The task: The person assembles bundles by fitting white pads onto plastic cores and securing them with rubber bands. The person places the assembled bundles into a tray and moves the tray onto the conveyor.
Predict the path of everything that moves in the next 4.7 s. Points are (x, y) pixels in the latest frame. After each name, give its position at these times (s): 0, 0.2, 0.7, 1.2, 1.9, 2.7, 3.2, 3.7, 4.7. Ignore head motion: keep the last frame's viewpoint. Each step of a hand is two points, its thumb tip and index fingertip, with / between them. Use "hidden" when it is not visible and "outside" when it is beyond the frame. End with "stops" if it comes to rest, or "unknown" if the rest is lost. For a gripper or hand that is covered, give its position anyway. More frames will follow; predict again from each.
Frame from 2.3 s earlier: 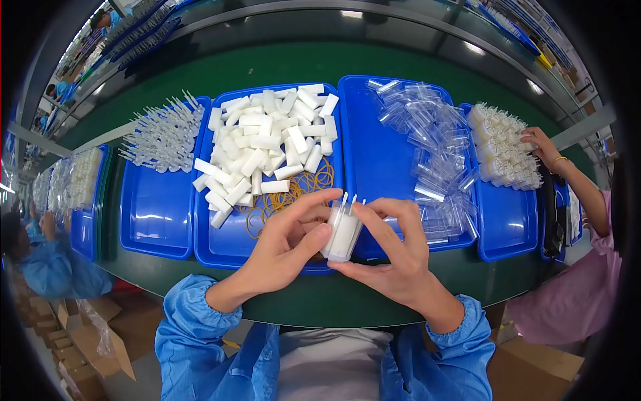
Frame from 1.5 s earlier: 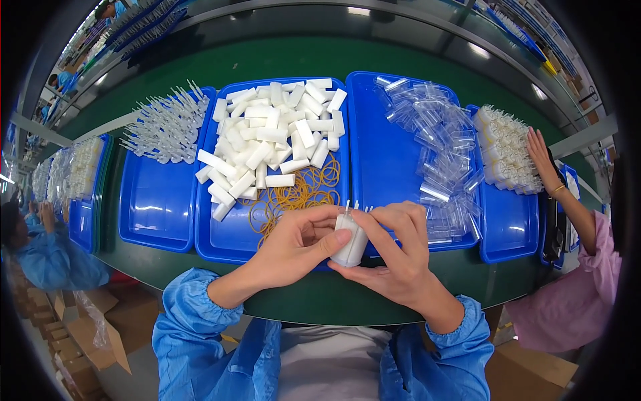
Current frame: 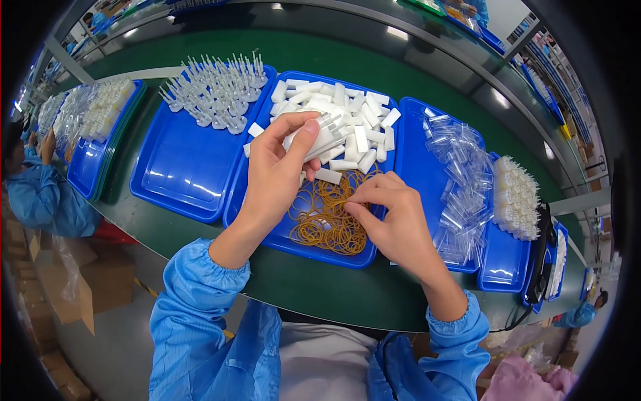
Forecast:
bundle of white pads on a plastic core: (320, 137) (333, 151) (365, 209) (379, 239) (407, 214) (385, 230) (390, 245) (394, 246) (420, 204)
yellow rubber band: (340, 207) (364, 203) (373, 219) (382, 234) (414, 287) (382, 229) (378, 239) (383, 239) (415, 215)
left hand: (314, 123)/(322, 120) (329, 140)/(335, 135) (365, 193)/(369, 194) (380, 235)/(378, 217) (400, 204)/(395, 201) (386, 239)/(385, 204) (389, 220)/(401, 209) (380, 225)/(400, 209) (403, 227)/(408, 172)
right hand: (355, 209)/(355, 206) (378, 209)/(378, 208) (424, 230)/(416, 211) (371, 257)/(390, 230) (371, 287)/(444, 244) (400, 253)/(416, 213) (371, 271)/(393, 215) (380, 263)/(403, 223) (417, 228)/(447, 191)

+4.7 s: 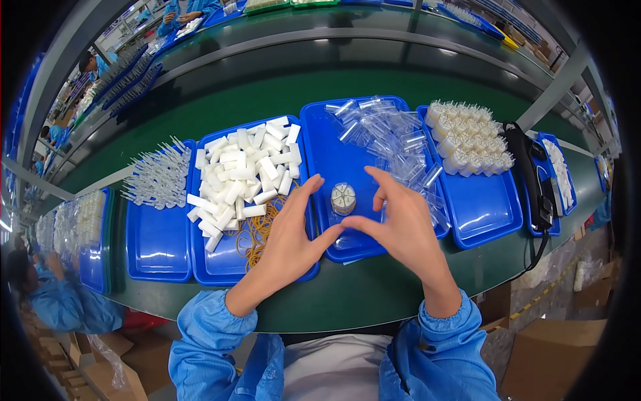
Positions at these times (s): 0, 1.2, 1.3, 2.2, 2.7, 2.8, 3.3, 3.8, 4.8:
bundle of white pads on a plastic core: (344, 198) (299, 229) (302, 237) (316, 239) (318, 232) (322, 231) (330, 227) (336, 231) (308, 220)
yellow rubber band: (344, 211) (297, 220) (300, 234) (307, 234) (311, 235) (313, 232) (337, 224) (341, 229) hidden
left hand: (338, 227)/(317, 176) (293, 192)/(314, 173) (301, 203)/(323, 180) (333, 231)/(340, 236) (338, 231)/(343, 222) (337, 228)/(344, 213) (324, 213)/(347, 210) (340, 225)/(350, 215) (334, 232)/(331, 224)
right hand: (351, 222)/(369, 173) (313, 265)/(323, 226) (313, 269)/(322, 229) (324, 262)/(328, 218) (326, 263)/(327, 209) (326, 264)/(324, 208) (331, 257)/(337, 201) (331, 258)/(337, 205) (317, 265)/(325, 202)

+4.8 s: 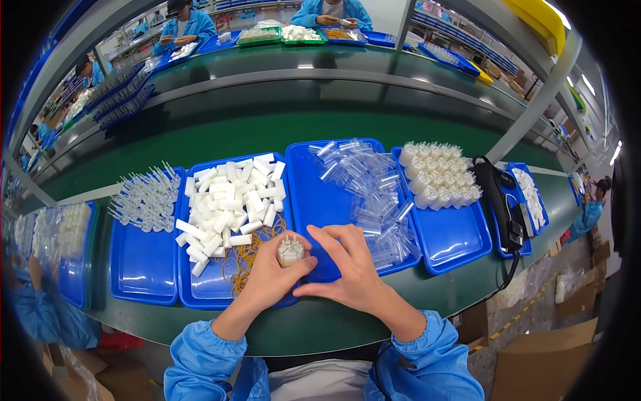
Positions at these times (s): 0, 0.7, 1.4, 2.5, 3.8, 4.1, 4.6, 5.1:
bundle of white pads on a plastic core: (290, 251) (442, 208) (474, 209) stops
clear pronged plastic core: hidden hidden hidden (146, 223) (289, 242) (287, 244) (291, 249) (296, 252)
white pad: hidden hidden hidden hidden (331, 234) (328, 237) (319, 247) (305, 257)
left hand: (315, 261)/(311, 254) (314, 265)/(299, 219) (315, 256)/(315, 228) (155, 230)/(141, 219) (276, 252)/(274, 231) (274, 253)/(271, 233) (283, 260)/(279, 239) (288, 264)/(284, 242)
right hand: (300, 290)/(308, 233) (443, 208)/(454, 201) (482, 208)/(494, 201) (257, 243)/(247, 236) (341, 230)/(335, 227) (338, 235)/(331, 232) (329, 243)/(322, 239) (321, 256)/(312, 250)

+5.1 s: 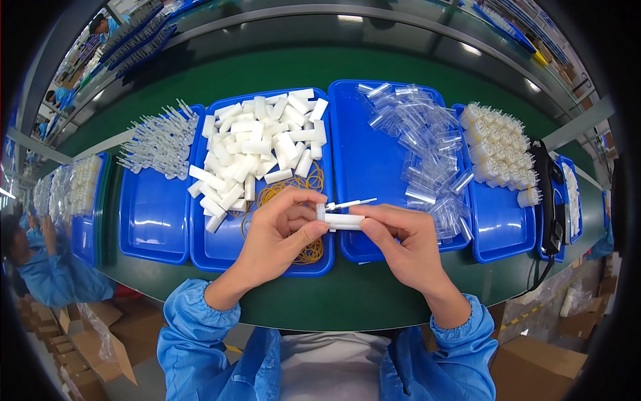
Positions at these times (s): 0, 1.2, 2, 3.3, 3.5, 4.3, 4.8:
clear pronged plastic core: (335, 214) (226, 141) (299, 181) (323, 202) (329, 208) (339, 211) (194, 129)
white pad: (345, 222) (231, 140) (303, 182) (329, 214) (334, 219) (346, 221) hidden
white pad: hidden (268, 214) (365, 199) (378, 207) (368, 211) (347, 212) hidden
left hand: (322, 228)/(321, 199) (203, 149)/(209, 135) (279, 186)/(280, 169) (309, 222)/(311, 188) (313, 226)/(316, 194) (325, 228)/(324, 197) (177, 143)/(184, 125)
right hand: (365, 223)/(354, 213) (279, 225)/(282, 215) (375, 210)/(369, 189) (389, 201)/(382, 199) (380, 207)/(374, 202) (368, 222)/(367, 205) (272, 232)/(270, 220)

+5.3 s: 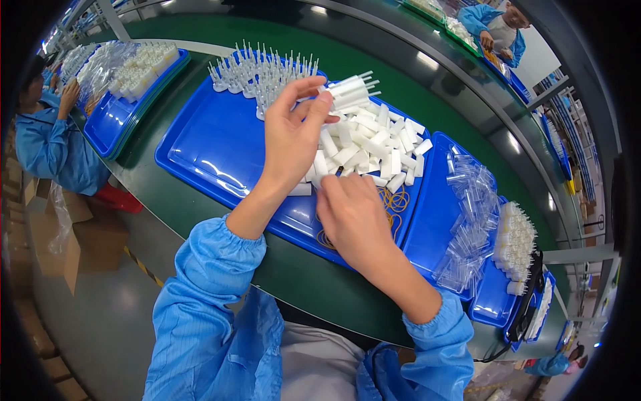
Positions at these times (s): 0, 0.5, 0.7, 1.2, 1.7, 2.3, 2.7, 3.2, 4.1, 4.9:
clear pronged plastic core: (346, 95) (405, 193) (400, 201) (397, 202) (396, 201) (383, 198) (393, 208) (403, 217) (408, 230) (377, 143)
white pad: (393, 214) (427, 237) (429, 242) (427, 244) (430, 252) (430, 246) (429, 242) (433, 236) (416, 234) hidden
left hand: (330, 96)/(329, 83) (391, 192)/(396, 173) (387, 203)/(395, 184) (383, 205)/(389, 183) (382, 207)/(388, 184) (369, 194)/(376, 177) (377, 210)/(385, 188) (382, 223)/(397, 197) (390, 239)/(406, 216) (363, 153)/(366, 127)
right hand: (327, 196)/(328, 189) (432, 244)/(427, 235) (437, 245)/(433, 235) (424, 244)/(429, 243) (425, 248)/(429, 246) (409, 247)/(414, 241) (435, 244)/(436, 242) (447, 239)/(440, 234) (430, 243)/(428, 231) (423, 232)/(429, 221)

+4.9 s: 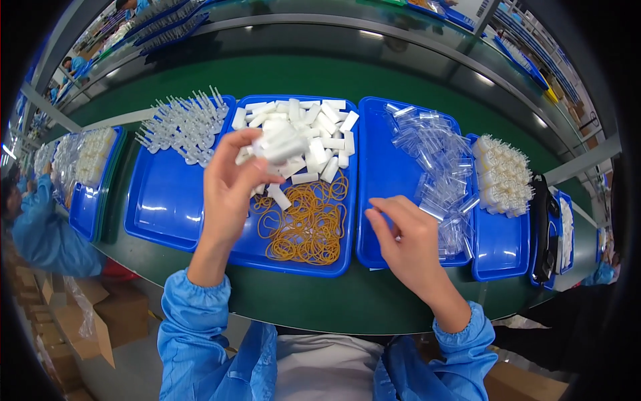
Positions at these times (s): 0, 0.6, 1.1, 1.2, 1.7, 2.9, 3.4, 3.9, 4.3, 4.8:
clear pronged plastic core: (279, 144) (262, 128) (342, 205) (345, 208) (354, 218) (286, 150) (273, 145) (276, 145) (303, 178) (346, 208)
white pad: (279, 197) (279, 203) (403, 216) (406, 218) (399, 220) hidden hidden hidden hidden hidden
white pad: hidden hidden hidden hidden hidden hidden hidden hidden (357, 219) (398, 214)
left hand: (267, 161)/(265, 134) (238, 132)/(247, 119) (325, 211)/(332, 184) (328, 219)/(335, 190) (336, 235)/(343, 203) (276, 165)/(273, 136) (248, 140)/(261, 129) (251, 143)/(261, 131) (285, 170)/(293, 156) (329, 222)/(334, 193)
right hand: (374, 213)/(376, 199) (291, 209)/(296, 196) (410, 217)/(404, 207) (412, 218)/(407, 209) (402, 223)/(395, 215) (363, 200)/(366, 196) (317, 179)/(316, 174) (316, 187)/(318, 174) (364, 222)/(363, 214) (406, 221)/(403, 207)

